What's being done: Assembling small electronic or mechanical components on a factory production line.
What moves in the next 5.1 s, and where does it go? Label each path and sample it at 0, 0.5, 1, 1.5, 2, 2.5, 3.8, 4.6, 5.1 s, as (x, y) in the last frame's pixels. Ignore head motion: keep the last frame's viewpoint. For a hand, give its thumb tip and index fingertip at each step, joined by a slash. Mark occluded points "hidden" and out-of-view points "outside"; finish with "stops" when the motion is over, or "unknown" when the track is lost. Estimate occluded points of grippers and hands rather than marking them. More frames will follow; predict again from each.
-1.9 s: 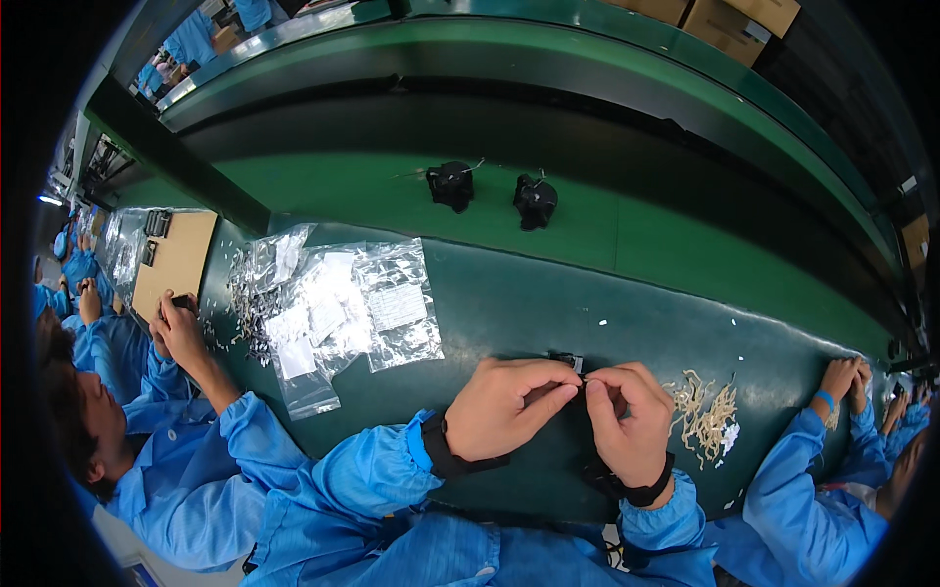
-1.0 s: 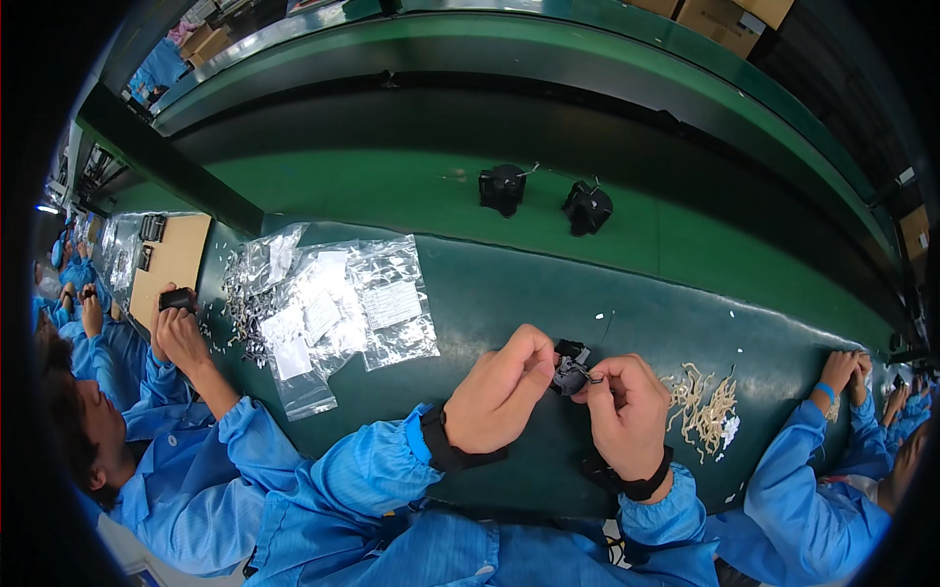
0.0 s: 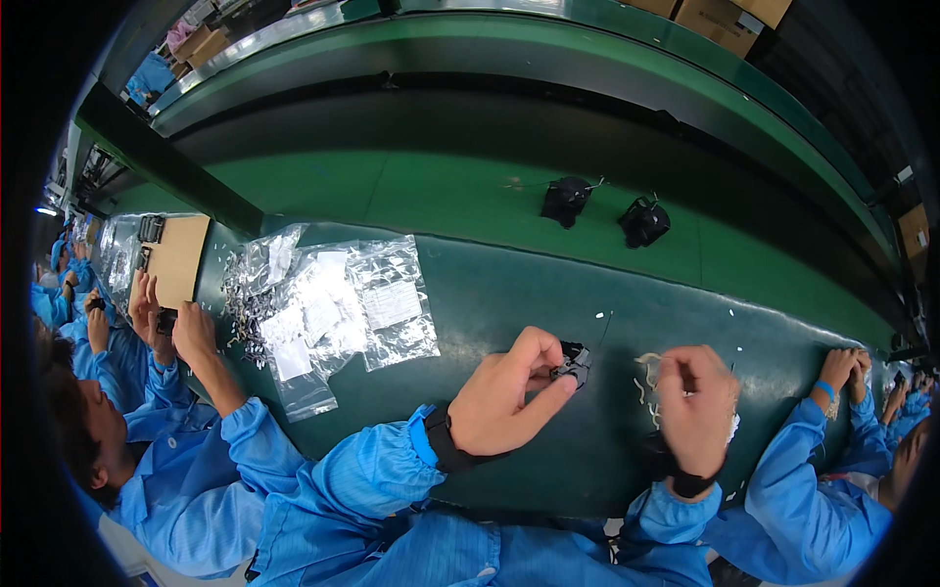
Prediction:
black plastic housing with wires: (571, 365) (608, 393) (621, 385) (598, 357) (575, 356) (563, 358) (563, 354) (567, 349) (608, 391)
thin beige strip: (696, 378) (731, 377) hidden hidden hidden hidden hidden hidden hidden
left hand: (563, 381)/(553, 363) (570, 395)/(568, 366) (559, 388)/(573, 358) (561, 390)/(578, 360) (560, 392)/(576, 364) (561, 395)/(574, 367) (562, 402)/(581, 371) (575, 403)/(587, 351) (569, 382)/(582, 342)
right hand: (671, 364)/(669, 362) (734, 386)/(739, 373) (584, 403)/(594, 355) (592, 398)/(598, 384) (588, 405)/(595, 392) (586, 407)/(594, 392) (593, 403)/(606, 381) (601, 398)/(603, 381) (581, 394)/(621, 330)

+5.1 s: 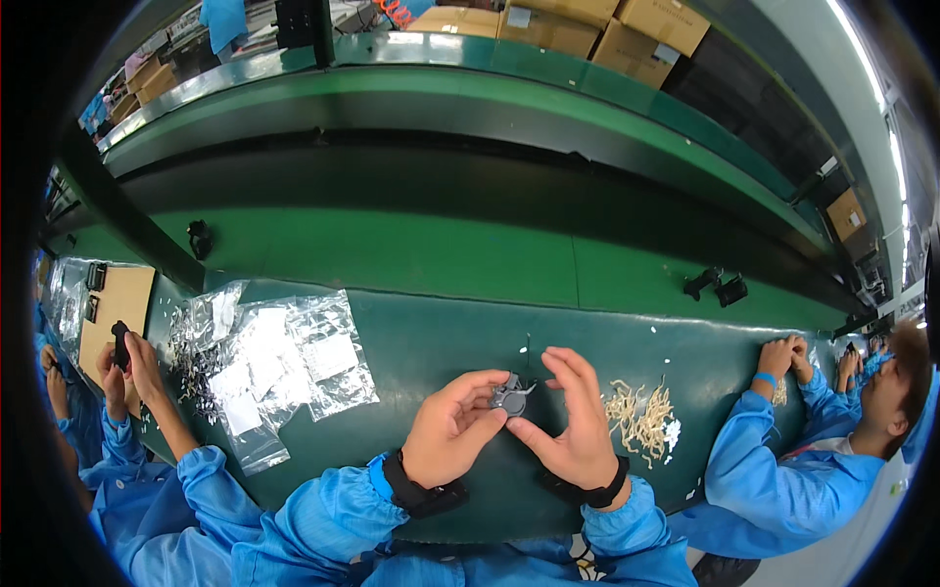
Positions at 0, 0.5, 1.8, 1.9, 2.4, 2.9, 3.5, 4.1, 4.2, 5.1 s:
black plastic housing with wires: (511, 396) (492, 416) (646, 283) stops
black plastic housing with wires: (198, 238) (198, 238) (198, 238) (198, 238) (198, 238) (274, 254) (344, 343) (493, 398) (505, 404) (494, 392)
left hand: (501, 414)/(508, 376) (502, 370)/(507, 349) (485, 366)/(490, 356) (483, 363)/(489, 355) (475, 341)/(479, 337) (421, 310)/(445, 308) (411, 318)/(436, 313) (474, 382)/(480, 360) (480, 391)/(492, 370) (479, 408)/(490, 363)
right hand: (514, 424)/(543, 361) (511, 415)/(530, 366) (495, 321)/(493, 310) (494, 322)/(492, 310) (465, 316)/(460, 298) (322, 262)/(319, 242) (462, 352)/(456, 322) (525, 415)/(522, 394) (534, 399)/(531, 379) (509, 411)/(510, 393)

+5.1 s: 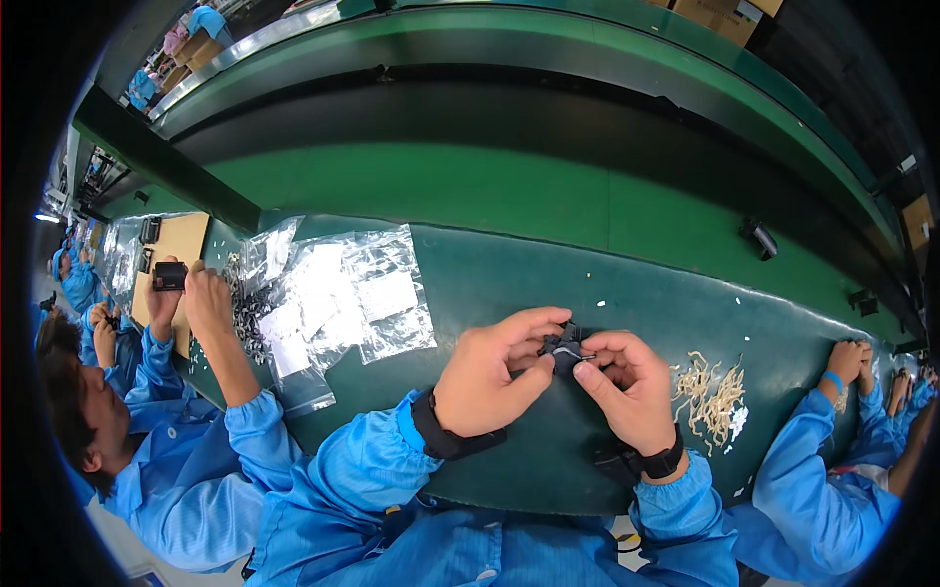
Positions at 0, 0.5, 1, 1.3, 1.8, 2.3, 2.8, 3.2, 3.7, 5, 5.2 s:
thin beige strip: hidden hidden hidden hidden hidden (575, 373) (584, 365) (593, 365) (696, 364) hidden hidden
left hand: (546, 364)/(563, 314) (544, 374)/(567, 329) (557, 390)/(560, 375) (572, 390)/(571, 376) (567, 381)/(568, 371) (562, 373)/(572, 366) (561, 367)/(567, 364) (547, 363)/(550, 367) (562, 380)/(565, 337) (552, 385)/(576, 350) (554, 385)/(577, 353)
right hand: (578, 370)/(582, 350) (582, 379)/(587, 364) (580, 388)/(587, 376) (582, 384)/(586, 374) (587, 380)/(588, 366) (587, 382)/(591, 364) (596, 367)/(599, 356) (613, 361)/(615, 355) (705, 371)/(707, 370) (595, 391)/(599, 374) (596, 394)/(598, 376)

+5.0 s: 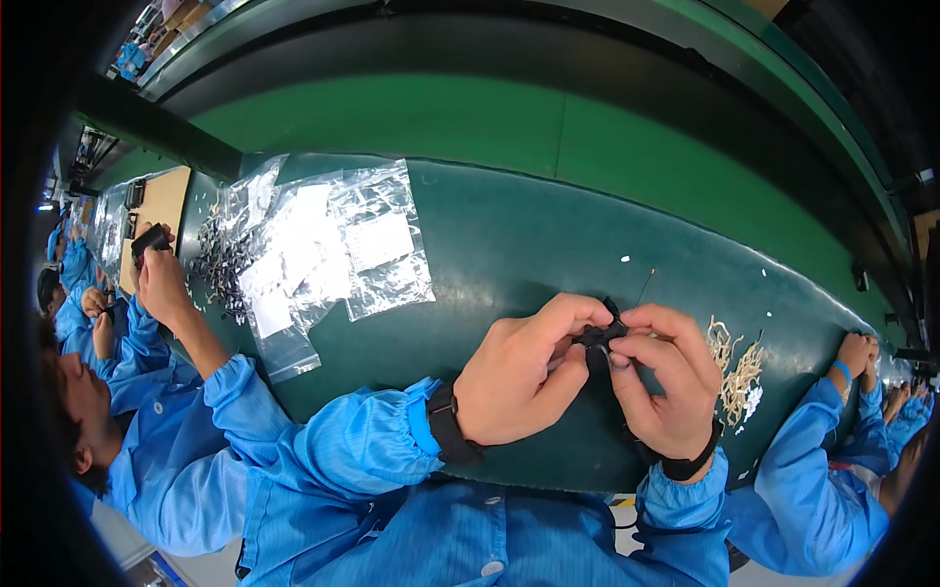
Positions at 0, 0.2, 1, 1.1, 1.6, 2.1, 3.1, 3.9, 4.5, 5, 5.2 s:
left hand: (568, 351)/(598, 312) (570, 351)/(599, 315) (592, 357)/(609, 309) (593, 362)/(611, 311) (594, 366)/(613, 315) (594, 366)/(613, 315) (583, 353)/(607, 321) (579, 354)/(607, 320) (588, 357)/(612, 319) stops
right hand: (617, 360)/(624, 342) (617, 364)/(623, 344) (624, 357)/(635, 341) (626, 356)/(636, 342) (631, 351)/(643, 337) (630, 358)/(646, 345) (619, 363)/(635, 348) (618, 360)/(628, 350) (624, 356)/(632, 346) (623, 358)/(636, 345) (623, 359)/(641, 342)

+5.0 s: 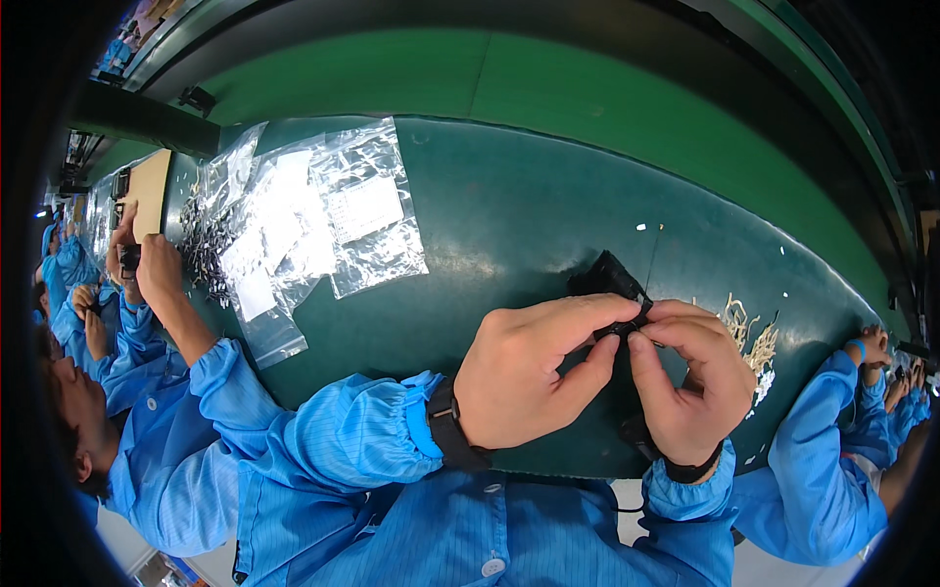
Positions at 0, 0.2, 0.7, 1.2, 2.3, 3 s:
black plastic housing with wires: (618, 293) (619, 291) (616, 285) (628, 320) (633, 312) (626, 320)
right hand: (638, 340)/(655, 327) (639, 340)/(660, 323) (644, 333)/(669, 308) (657, 332)/(673, 301) (626, 381)/(635, 373) (597, 387)/(606, 367)

